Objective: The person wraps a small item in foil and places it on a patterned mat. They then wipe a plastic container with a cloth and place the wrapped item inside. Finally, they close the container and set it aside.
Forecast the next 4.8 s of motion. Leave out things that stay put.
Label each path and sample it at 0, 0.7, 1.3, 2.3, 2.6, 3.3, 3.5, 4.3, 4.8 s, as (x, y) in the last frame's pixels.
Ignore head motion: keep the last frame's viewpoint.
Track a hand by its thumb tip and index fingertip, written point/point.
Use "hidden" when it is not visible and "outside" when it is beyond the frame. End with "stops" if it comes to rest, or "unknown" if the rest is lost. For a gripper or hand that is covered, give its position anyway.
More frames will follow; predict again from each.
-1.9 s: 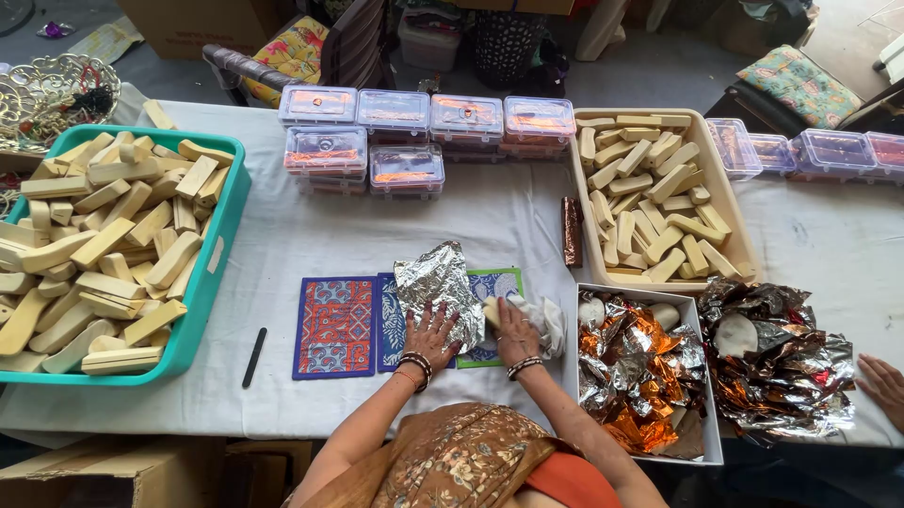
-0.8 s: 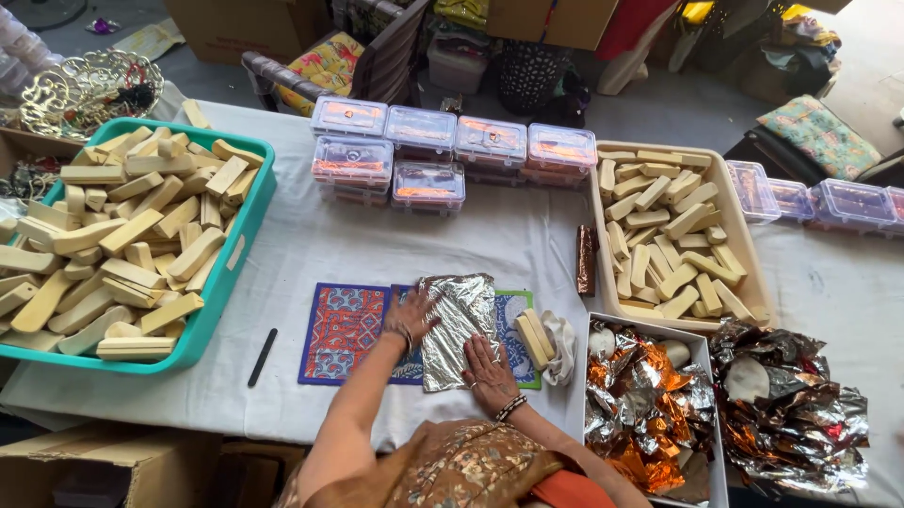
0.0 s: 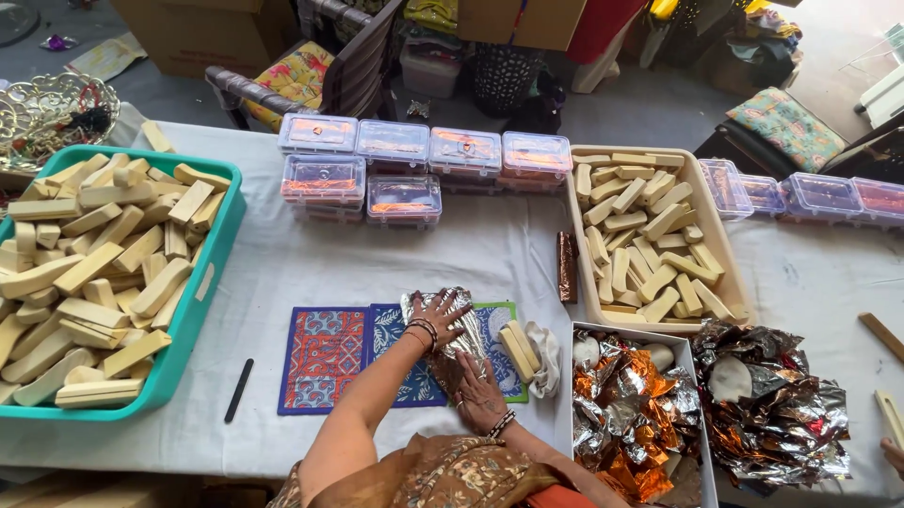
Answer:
silver and copper foil sheet: (449, 339) (442, 346) (447, 338) (450, 341) (449, 338) (443, 348) (440, 349) (430, 336) (430, 338)
small bunch of pale wooden sticks: (518, 350) (518, 350) (518, 350) (518, 350) (518, 350) (518, 350) (518, 350) (489, 354) (440, 334)
left hand: (467, 330)/(471, 305) (455, 373)/(448, 339) (487, 394)/(490, 361) (598, 338)/(605, 300) (481, 383)/(497, 352) (443, 378)/(437, 344) (442, 382)/(440, 351) (436, 397)/(440, 364) (436, 398)/(441, 376)
right hand: (457, 392)/(450, 361) (451, 390)/(451, 358) (450, 394)/(448, 361) (456, 390)/(456, 359) (457, 387)/(454, 359) (450, 392)/(451, 360) (448, 393)/(448, 360) (503, 357)/(523, 328) (467, 335)/(495, 306)

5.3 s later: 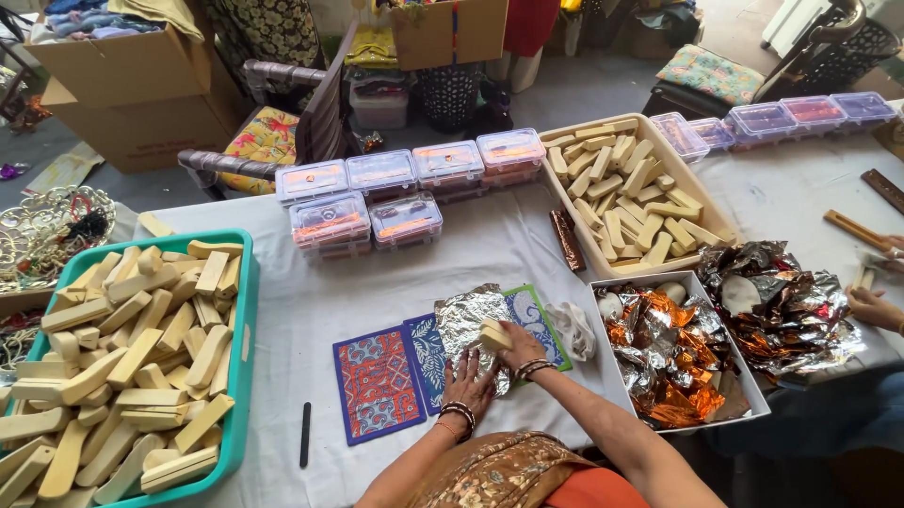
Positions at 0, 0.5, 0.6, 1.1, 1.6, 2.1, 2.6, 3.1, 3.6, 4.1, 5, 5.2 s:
small bunch of pale wooden sticks: (496, 336) (502, 345) (502, 343) (504, 338) (485, 330) (478, 355) (478, 354) (485, 356) (484, 357) (486, 357) (488, 346) hidden
left hand: (494, 385)/(499, 361) (487, 376)/(492, 358) (505, 381)/(501, 364) (496, 390)/(506, 372) (490, 381)/(504, 368) (473, 385)/(477, 378) (479, 362)/(473, 345) (488, 394)/(481, 370) (475, 380)/(476, 377) (476, 374)/(479, 363) (472, 349)/(474, 342) (473, 341)/(472, 341)
right hand: (500, 353)/(501, 322) (515, 355)/(507, 325) (514, 355)/(507, 325) (513, 352)/(509, 321) (491, 344)/(490, 313) (490, 368)/(477, 338) (486, 364)/(479, 340) (487, 370)/(485, 339) (488, 369)/(485, 338) (486, 387)/(488, 337) (494, 359)/(491, 338) (495, 355)/(491, 341)

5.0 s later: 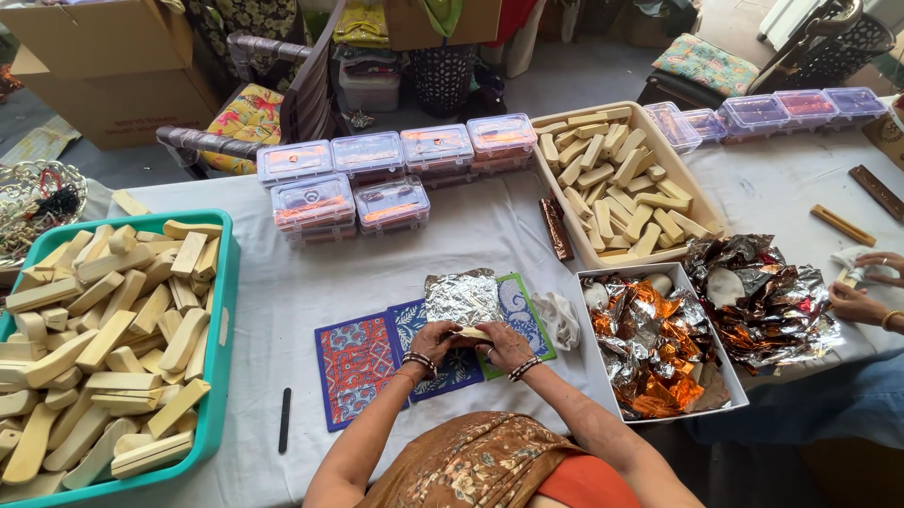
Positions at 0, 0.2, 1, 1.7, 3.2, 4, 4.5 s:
silver and copper foil sheet: (462, 306) (460, 307) (457, 309) (457, 308) (471, 329) (464, 345) (465, 338)
left hand: (456, 336)/(458, 329) (457, 328)/(457, 328) (463, 347)/(477, 332) (456, 342)/(468, 320) (458, 338)/(457, 316) (455, 349)/(461, 334) (455, 342)/(458, 327)
right hand: (477, 346)/(476, 326) (478, 342)/(476, 329) (483, 326)/(480, 326) (476, 347)/(475, 320) (478, 334)/(478, 330) (483, 350)/(471, 332) (482, 339)/(472, 326)

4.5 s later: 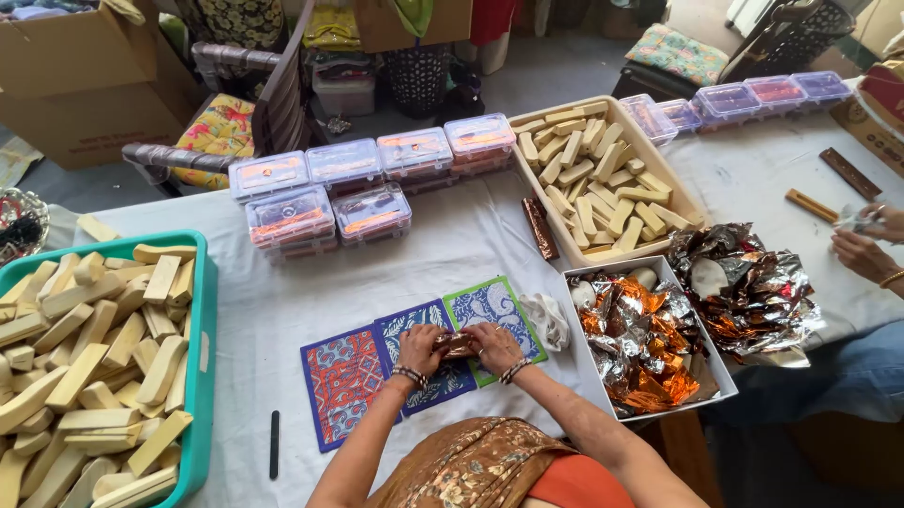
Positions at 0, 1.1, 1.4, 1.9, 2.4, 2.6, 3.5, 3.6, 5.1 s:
silver and copper foil sheet: (456, 344) (456, 351) (454, 354) (455, 346) (455, 304) (447, 304) (446, 326) (450, 327) (523, 229)
left hand: (447, 348)/(449, 333) (444, 352)/(446, 338) (449, 370)/(447, 343) (438, 349)/(439, 320) (451, 310)/(456, 297) (448, 309)/(448, 298) (432, 307)/(429, 301) (421, 302)/(414, 293) (458, 354)/(445, 320)
right hand: (473, 344)/(463, 332) (469, 350)/(463, 337) (468, 359)/(464, 339) (469, 357)/(465, 334) (477, 312)/(463, 311) (470, 315)/(461, 305) (465, 347)/(461, 326) (469, 344)/(465, 323) (529, 242)/(549, 240)

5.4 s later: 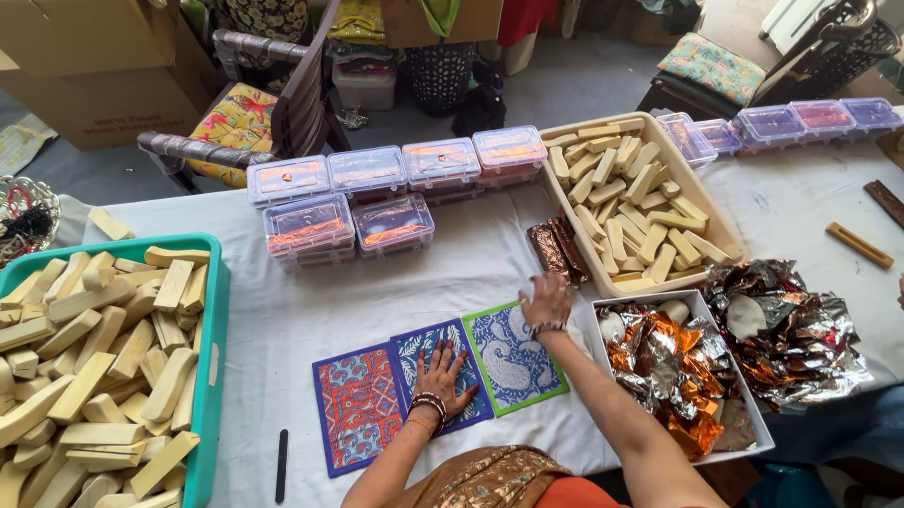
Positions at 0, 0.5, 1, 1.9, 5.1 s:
white cloth: (576, 340) (575, 363) (568, 360) (533, 376) (523, 369)
left hand: (477, 387)/(464, 349) (472, 387)/(462, 353) (469, 389)/(459, 354) (459, 444)/(436, 422) unknown
right hand: (523, 293)/(539, 279) (528, 366)/(548, 341) (548, 376)/(550, 344) (535, 413)/(525, 381) (530, 405)/(520, 382)

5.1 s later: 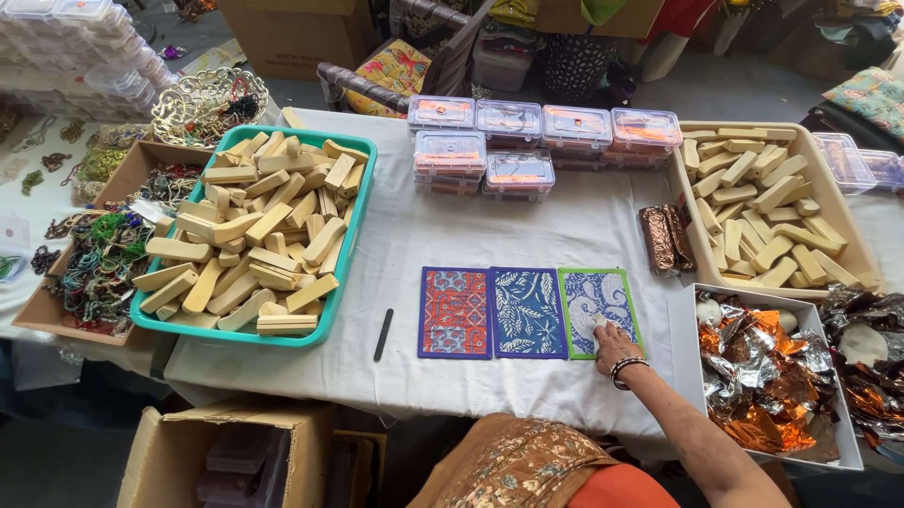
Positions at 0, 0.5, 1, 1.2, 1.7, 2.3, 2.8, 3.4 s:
white cloth: (602, 326) (604, 325) (602, 322) (605, 323) (677, 287) (600, 320) (606, 317) (532, 288)
empty clear plastic container: hidden hidden (119, 466) (298, 315) (553, 311) (562, 317) (577, 318) (556, 292)
right hand: (603, 354)/(598, 333) (604, 356)/(599, 334) (606, 353)/(600, 332) (607, 353)/(601, 330) (660, 301)/(672, 278) (601, 346)/(591, 325) (608, 345)/(598, 327) (521, 317)/(521, 291)

